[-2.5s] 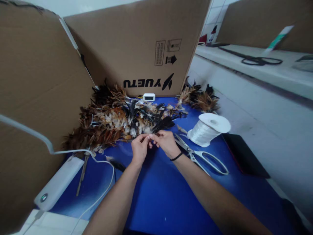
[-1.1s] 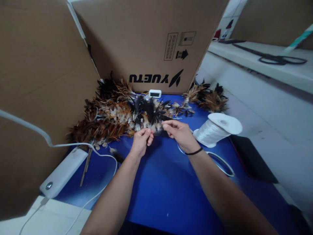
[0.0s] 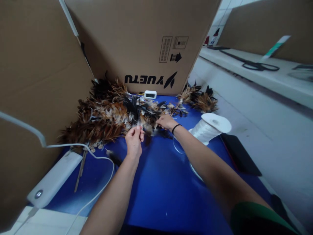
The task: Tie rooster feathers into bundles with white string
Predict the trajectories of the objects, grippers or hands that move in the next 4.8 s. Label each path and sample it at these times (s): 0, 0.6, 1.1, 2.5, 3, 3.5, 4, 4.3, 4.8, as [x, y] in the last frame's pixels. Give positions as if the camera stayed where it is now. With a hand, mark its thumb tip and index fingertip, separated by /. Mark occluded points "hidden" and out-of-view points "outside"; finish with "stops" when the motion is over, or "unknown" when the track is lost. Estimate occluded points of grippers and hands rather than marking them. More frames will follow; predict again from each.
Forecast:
bundle of black rooster feathers: [136, 114] [139, 113] [142, 114] [144, 114] [146, 114] [146, 113] [149, 113] stops
curved dark feather: hidden [163, 103] [178, 115] [168, 119] [167, 121] [165, 123] [161, 115] hidden hidden
left hand: [140, 125]/[141, 128] [144, 126]/[145, 129] [146, 126]/[147, 130] [148, 127]/[149, 131] [150, 128]/[151, 131] [151, 129]/[152, 133] [148, 127]/[149, 135] [149, 128]/[151, 136] [151, 130]/[151, 136]
right hand: [155, 122]/[158, 125] [157, 114]/[161, 115] [165, 109]/[165, 107] [155, 120]/[154, 117] [155, 121]/[152, 119] [154, 123]/[152, 120] [148, 128]/[152, 130] [149, 127]/[154, 131] [149, 127]/[154, 132]

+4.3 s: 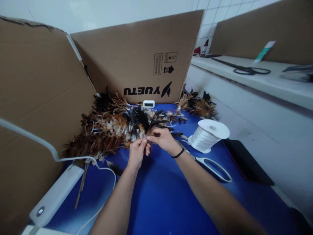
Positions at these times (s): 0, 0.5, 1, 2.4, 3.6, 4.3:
bundle of black rooster feathers: [146, 123] [147, 125] [134, 123] [126, 124] [140, 126] [138, 124]
left hand: [147, 138]/[150, 145] [150, 140]/[150, 146] [141, 136]/[142, 137] [134, 134]/[136, 136] [143, 138]/[145, 141] [141, 137]/[144, 140]
right hand: [147, 137]/[152, 141] [147, 137]/[152, 142] [156, 140]/[153, 141] [150, 135]/[149, 137] [144, 145]/[146, 141] [150, 141]/[151, 139]

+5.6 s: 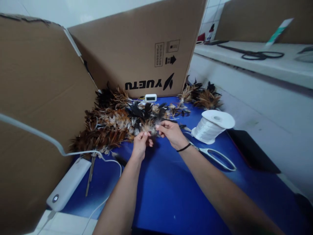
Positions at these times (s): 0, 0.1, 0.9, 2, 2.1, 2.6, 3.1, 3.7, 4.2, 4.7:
bundle of black rooster feathers: [146, 117] [145, 117] [142, 116] [135, 116] [135, 116] [134, 116] [139, 117] [143, 118] [147, 117] [146, 118]
left hand: [149, 131]/[150, 136] [148, 131]/[149, 136] [143, 130]/[146, 133] [140, 129]/[143, 133] [140, 129]/[143, 133] [140, 128]/[144, 133] [146, 130]/[149, 135] [150, 132]/[153, 136] stops
right hand: [155, 126]/[158, 128] [154, 127]/[158, 127] [159, 122]/[162, 128] [162, 118]/[162, 117] [156, 115]/[156, 115] [152, 114]/[152, 115] [149, 124]/[152, 126] [151, 126]/[153, 127] [152, 130]/[152, 130] [156, 107]/[159, 110]

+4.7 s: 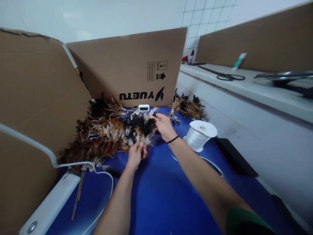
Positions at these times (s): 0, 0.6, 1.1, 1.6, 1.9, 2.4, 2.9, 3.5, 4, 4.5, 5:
bundle of black rooster feathers: [140, 128] [140, 127] [138, 126] [138, 127] [138, 126] [140, 127] [141, 126] [141, 126] [143, 127] [147, 128] [149, 129]
right hand: [150, 117]/[152, 120] [155, 125]/[154, 126] [145, 134]/[146, 136] [145, 136]/[147, 141] [144, 136]/[144, 135] [143, 136]/[145, 138] [144, 136]/[146, 137] [146, 137]/[145, 135] [147, 138]/[146, 135] [141, 143]/[145, 148] [144, 142]/[148, 147]

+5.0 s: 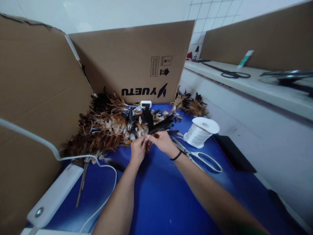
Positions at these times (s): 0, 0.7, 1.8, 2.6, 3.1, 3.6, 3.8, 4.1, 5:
left hand: [148, 138]/[150, 144] [153, 140]/[155, 145] [152, 139]/[153, 144] [152, 140]/[153, 146] [150, 138]/[152, 142] [151, 139]/[151, 145] [152, 139]/[151, 146] [153, 140]/[153, 148] [155, 141]/[155, 148]
right hand: [147, 136]/[150, 142] [150, 138]/[155, 142] [151, 137]/[153, 138] [151, 135]/[155, 137] [155, 126]/[157, 132] stops

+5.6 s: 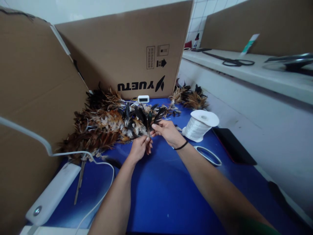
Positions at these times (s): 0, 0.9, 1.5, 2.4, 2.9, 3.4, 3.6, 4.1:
bundle of black rooster feathers: [148, 120] [147, 120] [147, 118] [139, 118] [143, 117] [142, 119] [142, 123] [144, 124]
white string: [173, 148] [173, 148] [173, 148] [173, 148] [173, 143] [173, 119] [189, 107] [192, 100]
left hand: [151, 137]/[152, 143] [148, 136]/[149, 144] [150, 137]/[151, 142] [144, 131]/[146, 137] [147, 133]/[148, 137] [149, 135]/[148, 140] [148, 140]/[148, 146] [149, 142]/[151, 150]
right hand: [150, 125]/[153, 127] [146, 133]/[150, 133] [146, 131]/[152, 134] [181, 132]/[177, 132] [178, 147]/[178, 151] [166, 106]/[167, 106] [177, 91]/[179, 94] [181, 75]/[183, 80]

